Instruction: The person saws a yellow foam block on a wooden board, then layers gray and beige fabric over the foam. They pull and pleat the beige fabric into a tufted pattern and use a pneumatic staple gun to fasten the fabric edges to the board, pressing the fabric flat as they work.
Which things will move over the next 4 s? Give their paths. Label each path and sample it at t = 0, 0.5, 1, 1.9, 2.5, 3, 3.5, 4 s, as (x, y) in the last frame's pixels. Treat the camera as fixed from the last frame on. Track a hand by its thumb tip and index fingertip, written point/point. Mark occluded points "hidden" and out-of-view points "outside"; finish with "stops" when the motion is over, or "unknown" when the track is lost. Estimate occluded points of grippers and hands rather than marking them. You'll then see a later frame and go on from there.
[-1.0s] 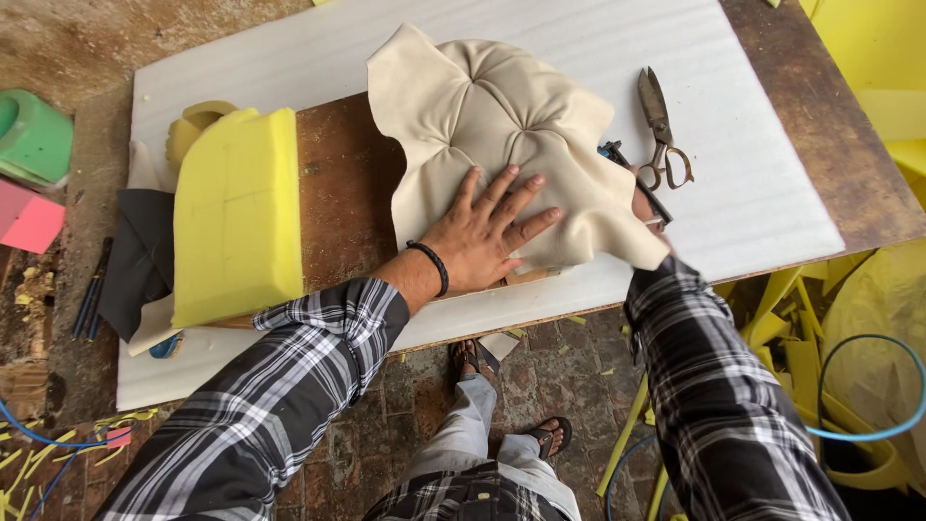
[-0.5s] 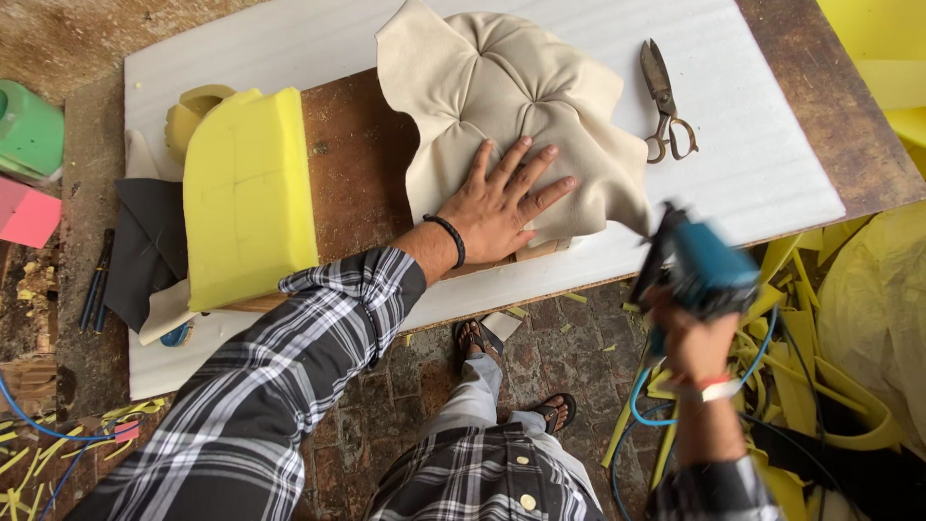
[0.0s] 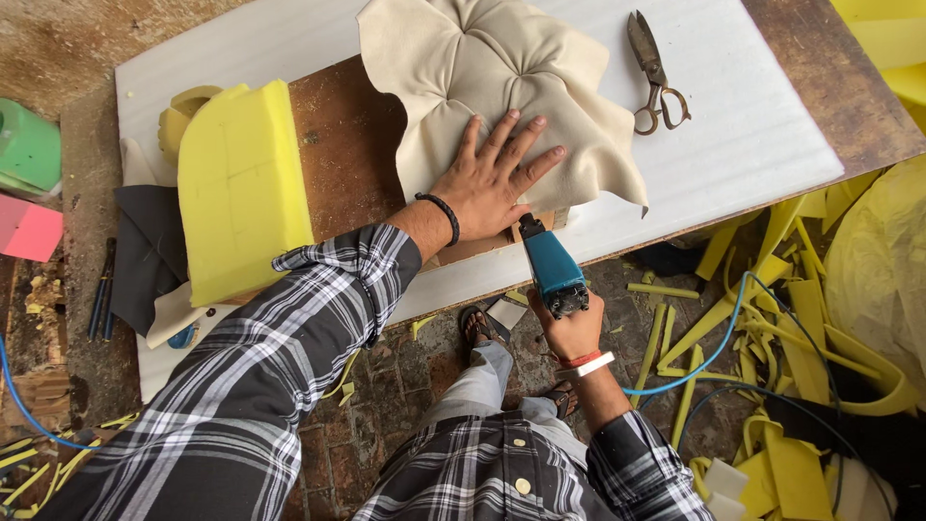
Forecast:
blue pneumatic staple gun: (553, 269) (574, 273) (679, 272) (657, 150) (629, 123) (629, 123) (629, 123) hidden
beige tufted fabric: (495, 95) (495, 95) (495, 95) (496, 100) (462, 109) (463, 113) (484, 112) (494, 121)
left hand: (526, 211)/(559, 148) (527, 211)/(551, 136) (534, 202)/(539, 123) (509, 112)/(505, 110) (489, 101)/(484, 107) (488, 98)/(484, 105) (408, 35)/(340, 16) (389, 38)/(358, 29)
right hand: (533, 293)/(547, 293) (554, 301)/(564, 297) (639, 289)/(649, 295) (628, 175)/(636, 145) (506, 80)/(494, 73) (503, 76)/(494, 70) (507, 22)/(517, 1) (501, 34)/(540, 5)

